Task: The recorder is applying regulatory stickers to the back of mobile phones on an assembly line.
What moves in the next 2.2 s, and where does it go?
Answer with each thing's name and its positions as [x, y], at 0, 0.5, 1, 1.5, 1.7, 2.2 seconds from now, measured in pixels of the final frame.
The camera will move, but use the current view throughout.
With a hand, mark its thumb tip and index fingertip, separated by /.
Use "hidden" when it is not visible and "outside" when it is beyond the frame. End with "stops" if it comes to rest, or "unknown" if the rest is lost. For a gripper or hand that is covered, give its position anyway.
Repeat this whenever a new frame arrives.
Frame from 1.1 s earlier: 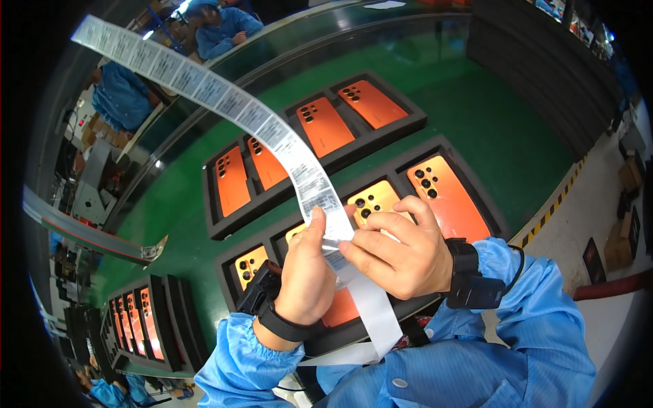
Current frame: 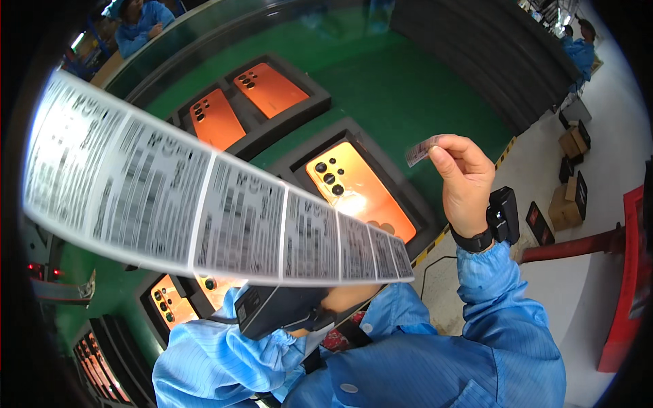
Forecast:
long strip of regulatory stickers: [306, 237] [309, 140] [229, 118] stops
small regulatory sticker: [421, 152] [397, 176] [368, 208] stops
clear protective phone film: [362, 194] [361, 184] [308, 144] stops
left hand: [386, 248]/[381, 246] [323, 167]/[325, 159] [279, 139]/[280, 141] stops
right hand: [433, 153]/[433, 142] [410, 174]/[402, 170] [371, 199]/[374, 193] [368, 202]/[372, 199] stops

